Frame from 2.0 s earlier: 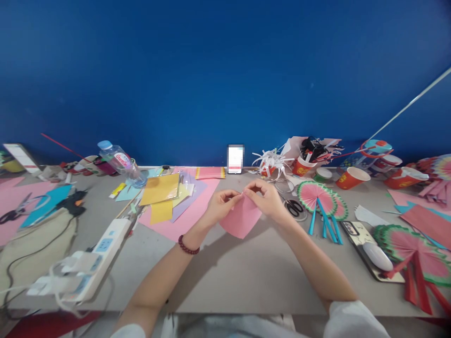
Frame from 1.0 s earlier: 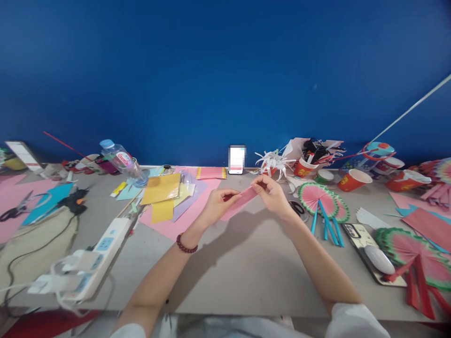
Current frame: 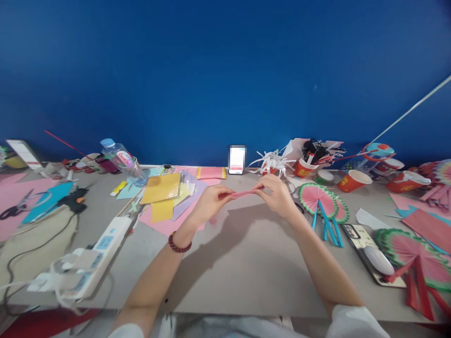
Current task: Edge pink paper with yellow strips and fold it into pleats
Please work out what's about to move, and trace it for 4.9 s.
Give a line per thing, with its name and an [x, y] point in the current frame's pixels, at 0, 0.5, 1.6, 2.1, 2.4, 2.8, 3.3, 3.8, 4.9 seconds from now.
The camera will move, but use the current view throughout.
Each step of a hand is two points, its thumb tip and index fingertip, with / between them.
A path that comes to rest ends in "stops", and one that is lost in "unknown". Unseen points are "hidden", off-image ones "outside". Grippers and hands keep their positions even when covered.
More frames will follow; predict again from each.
pink paper with yellow edges: [241, 195] [240, 197] [240, 200] [239, 203] [238, 202] [237, 196] [239, 199] [238, 200] [231, 201]
left hand: [236, 195]/[238, 198] [237, 196]/[237, 200] [238, 195]/[234, 198] [240, 198]/[238, 195] [237, 194]/[239, 194] [239, 197]/[242, 196] [239, 199]/[243, 200] [238, 200]/[241, 204] [234, 193]/[238, 189]
right hand: [252, 189]/[254, 194] [246, 197]/[247, 195] [248, 194]/[249, 200] [242, 196]/[241, 200] [242, 194]/[242, 197] [241, 195]/[237, 196] [240, 197]/[235, 198] [239, 198]/[234, 200] [241, 192]/[242, 188]

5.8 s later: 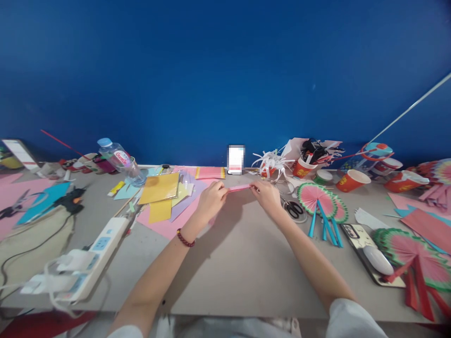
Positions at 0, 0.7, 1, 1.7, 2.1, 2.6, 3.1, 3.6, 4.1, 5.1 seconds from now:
pink paper with yellow edges: [238, 188] [235, 193] stops
left hand: [224, 192]/[228, 194] [221, 199]/[222, 202] [222, 207]/[229, 204] [221, 202]/[224, 205] [222, 202]/[225, 204] [222, 201]/[223, 203] [221, 203]/[222, 205] [217, 205]/[220, 208] stops
right hand: [253, 188]/[250, 188] [251, 199]/[252, 202] [251, 206]/[248, 208] [248, 202]/[246, 202] stops

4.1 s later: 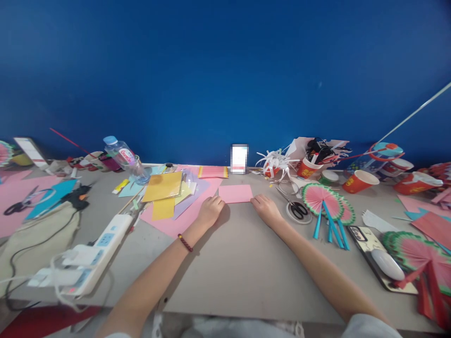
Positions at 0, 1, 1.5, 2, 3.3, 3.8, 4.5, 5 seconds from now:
pink paper with yellow edges: [235, 193] [236, 194] [235, 193] [235, 193] [245, 193] [247, 188] [249, 200] [249, 201]
left hand: [220, 204]/[222, 208] [221, 205]/[223, 206] [224, 210]/[229, 206] [233, 217]/[234, 204] [243, 194]/[246, 195] [244, 189]/[249, 183] stops
right hand: [255, 203]/[252, 205] [253, 200]/[250, 202] [253, 207]/[248, 203] [247, 213]/[242, 200] [248, 196]/[246, 190] [252, 186]/[249, 188] stops

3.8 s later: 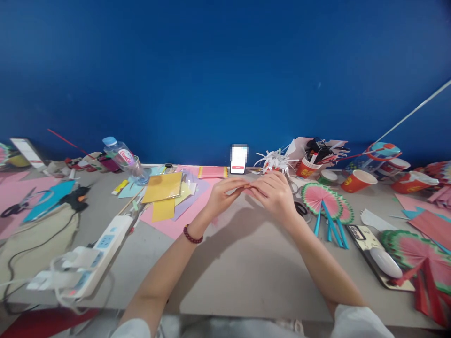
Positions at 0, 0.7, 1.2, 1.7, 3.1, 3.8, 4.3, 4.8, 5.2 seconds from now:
pink paper with yellow edges: [247, 189] [249, 201] [250, 202] [249, 204] [250, 206] [253, 201] [250, 209] [249, 211] [248, 212]
right hand: [252, 187]/[249, 189] [254, 189]/[247, 188] [254, 188]/[247, 190] [253, 189]/[249, 191] [252, 193]/[248, 189] [257, 193]/[252, 194] stops

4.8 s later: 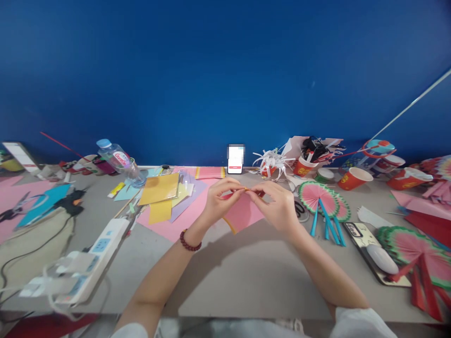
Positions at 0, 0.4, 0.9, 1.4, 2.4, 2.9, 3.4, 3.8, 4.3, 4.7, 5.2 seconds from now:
pink paper with yellow edges: [245, 211] [244, 212] [244, 207] [244, 210] [246, 201] [246, 204] [243, 207] [244, 204] [243, 200] [240, 202] [243, 199]
right hand: [251, 192]/[251, 195] [251, 191]/[250, 195] [253, 190]/[250, 193] [252, 191]/[247, 193] [251, 193]/[245, 194] [251, 193]/[245, 195] [252, 191]/[247, 189] [251, 188]/[249, 191] [252, 185]/[251, 189] [248, 190]/[246, 186] [251, 186]/[250, 189]

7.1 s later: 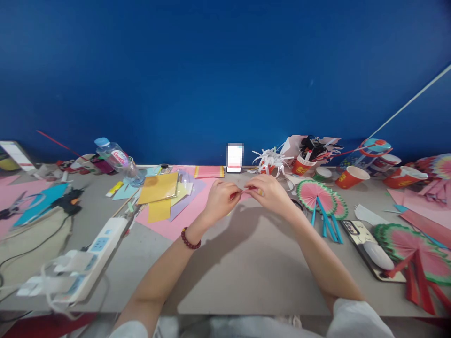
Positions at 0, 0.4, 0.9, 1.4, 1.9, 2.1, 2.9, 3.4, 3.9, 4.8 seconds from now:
left hand: [242, 192]/[242, 198] [242, 193]/[241, 197] [242, 191]/[240, 198] [241, 192]/[240, 194] [241, 191]/[239, 195] [242, 192]/[242, 193] [241, 188]/[238, 192] [244, 192]/[242, 191] [244, 193]/[249, 192] [243, 194]/[246, 196]

